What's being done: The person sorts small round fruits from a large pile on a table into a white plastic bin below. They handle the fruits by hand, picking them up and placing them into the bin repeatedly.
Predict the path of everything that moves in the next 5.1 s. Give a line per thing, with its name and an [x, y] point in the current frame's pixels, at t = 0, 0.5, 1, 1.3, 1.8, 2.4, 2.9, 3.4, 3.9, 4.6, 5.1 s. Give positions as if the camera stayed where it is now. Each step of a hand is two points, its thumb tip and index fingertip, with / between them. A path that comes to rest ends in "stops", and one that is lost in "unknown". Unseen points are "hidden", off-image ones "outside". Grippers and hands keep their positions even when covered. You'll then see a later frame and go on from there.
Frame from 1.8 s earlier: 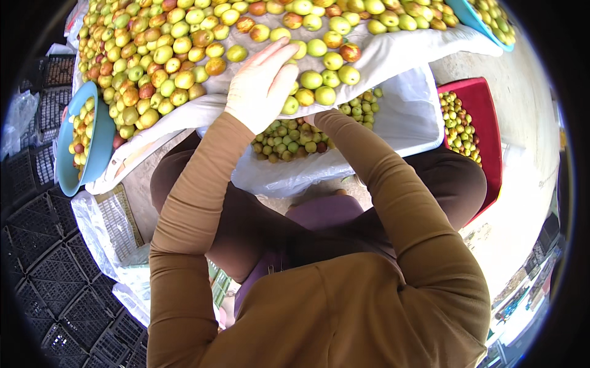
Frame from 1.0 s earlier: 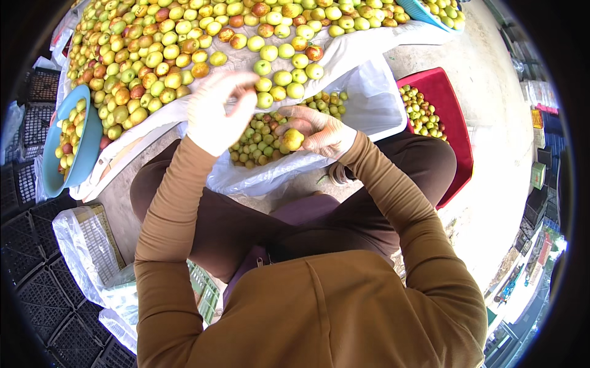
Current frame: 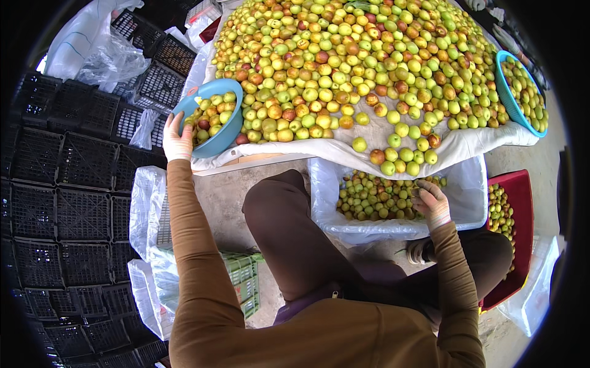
yellow-brown jujube: hidden hidden hidden hidden hidden [223, 87] [365, 121] [416, 184] [413, 188] hidden hidden
left hand: [185, 126]/[180, 112] [372, 127]/[357, 97] [402, 162]/[396, 136] [384, 142]/[382, 128] [204, 113]/[203, 106] [228, 97]/[219, 79] [363, 123]/[365, 109] [413, 178]/[411, 171] [406, 174]/[407, 173] [393, 162]/[389, 130] [428, 115]/[429, 90]
right hand: [422, 189]/[418, 183] [441, 161]/[429, 160] [441, 161]/[432, 160] [439, 162]/[431, 161] [446, 169]/[438, 168] [444, 167]/[436, 167] [413, 185]/[402, 183] [409, 194]/[414, 172] [415, 200]/[415, 177] [505, 191]/[491, 180] [477, 136]/[469, 140]

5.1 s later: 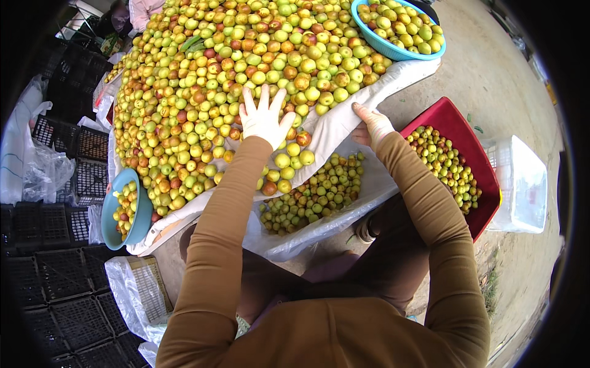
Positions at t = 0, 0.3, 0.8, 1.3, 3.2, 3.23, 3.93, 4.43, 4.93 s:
left hand: [292, 115]/[283, 90] [277, 161]/[273, 137] [278, 117]/[267, 92] [289, 179]/[283, 152] [213, 138]/[198, 126] [215, 137]/[201, 126] [246, 149]/[236, 139] [265, 141]/[259, 132] [254, 147]/[242, 137]

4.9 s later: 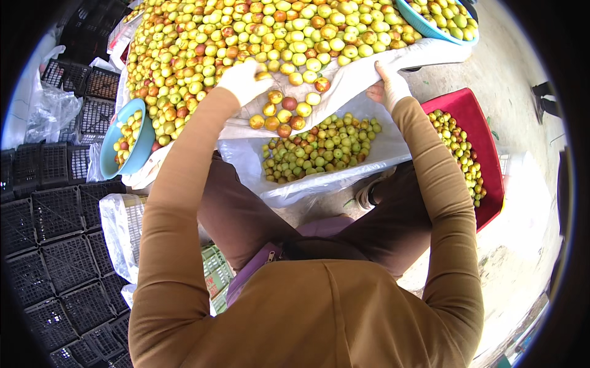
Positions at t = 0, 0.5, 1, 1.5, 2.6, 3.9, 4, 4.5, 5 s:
handful of yellow jujubes: hidden hidden [182, 126] [150, 143] hidden hidden hidden hidden hidden
green jujube: hidden hidden hidden hidden hidden [298, 49] [340, 84] [361, 119] [351, 111]
left hand: [271, 85]/[260, 75] [261, 131]/[252, 114] [158, 128]/[183, 109] [126, 149]/[144, 128] [235, 61]/[228, 55] [306, 53]/[293, 44] [346, 90]/[334, 72] [206, 52]/[195, 54] [201, 53]/[190, 44]
right hand: [375, 61]/[371, 69] [375, 61]/[372, 68] [379, 62]/[376, 70] [384, 62]/[380, 69] [380, 66]/[375, 72] [355, 89]/[351, 119] [363, 81]/[340, 111] [339, 94]/[335, 107] [329, 88]/[327, 101]

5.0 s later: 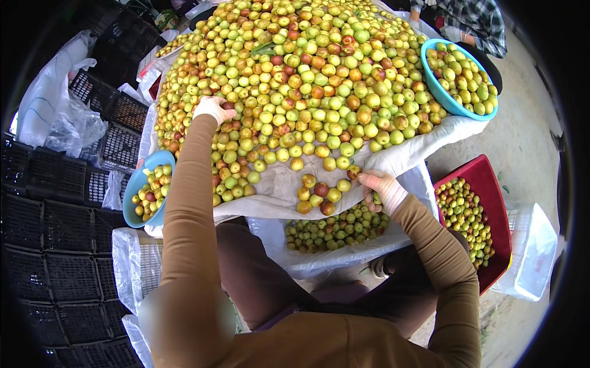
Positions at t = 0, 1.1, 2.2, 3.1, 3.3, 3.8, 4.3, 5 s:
green jujube: [377, 198] [395, 208] hidden hidden hidden hidden hidden hidden
red and yellow jujube: hidden hidden hidden [287, 104] [372, 171] [402, 189] [391, 191] [369, 184]
left hand: [235, 115]/[223, 103] [384, 194]/[390, 153] [297, 101]/[282, 92] [308, 108]/[294, 105] [379, 176]/[366, 157] [302, 126]/[295, 113] [313, 127]/[311, 110] [351, 157]/[354, 138]
right hand: [359, 174]/[355, 185] [392, 176]/[377, 167] [432, 177]/[438, 171] [394, 159]/[389, 157] [388, 150]/[369, 154] [398, 157]/[398, 164] [385, 158]/[383, 170] [359, 156]/[356, 144]

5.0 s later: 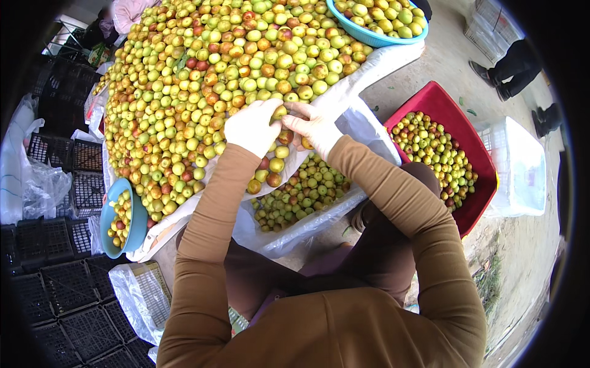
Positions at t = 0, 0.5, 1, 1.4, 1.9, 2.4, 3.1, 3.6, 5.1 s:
red and yellow jujube: [307, 143] [306, 143] [318, 147] hidden hidden hidden hidden hidden hidden
yellow-green jujube: [278, 111] [279, 117] [297, 122] hidden hidden hidden hidden hidden hidden
yellow-orange jujube: hidden hidden hidden [206, 159] hidden hidden [279, 150] hidden hidden
left hand: [279, 122]/[277, 103] [286, 125]/[278, 107] [296, 140]/[287, 115] [202, 144]/[207, 140] [229, 125]/[212, 117] [291, 148]/[278, 130] [286, 162]/[275, 138] [220, 163]/[213, 155] [205, 160]/[201, 153]
right hand: [284, 118]/[283, 109] [285, 112]/[278, 116] [293, 121]/[291, 118] [399, 115]/[408, 110] [325, 148]/[336, 148] [274, 131]/[276, 142] [282, 132]/[279, 150] [407, 130]/[411, 123] [396, 122]/[405, 122]

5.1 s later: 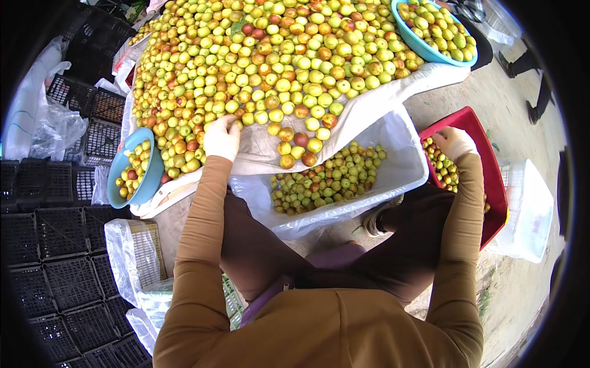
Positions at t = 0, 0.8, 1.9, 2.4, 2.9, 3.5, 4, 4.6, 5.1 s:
left hand: [240, 125]/[237, 118] [329, 88]/[325, 68] [248, 128]/[249, 121] [250, 114]/[251, 110] [286, 116]/[275, 112] [219, 107]/[230, 109] [210, 111]/[222, 110] [215, 109]/[227, 109] [213, 108]/[228, 108]
right hand: [432, 135]/[439, 138] [358, 114]/[351, 122] [357, 116]/[351, 124] [296, 95]/[295, 78] [285, 93]/[284, 75] [278, 135]/[274, 113] [264, 119]/[269, 92] [273, 99]/[278, 90] [284, 50]/[286, 44]

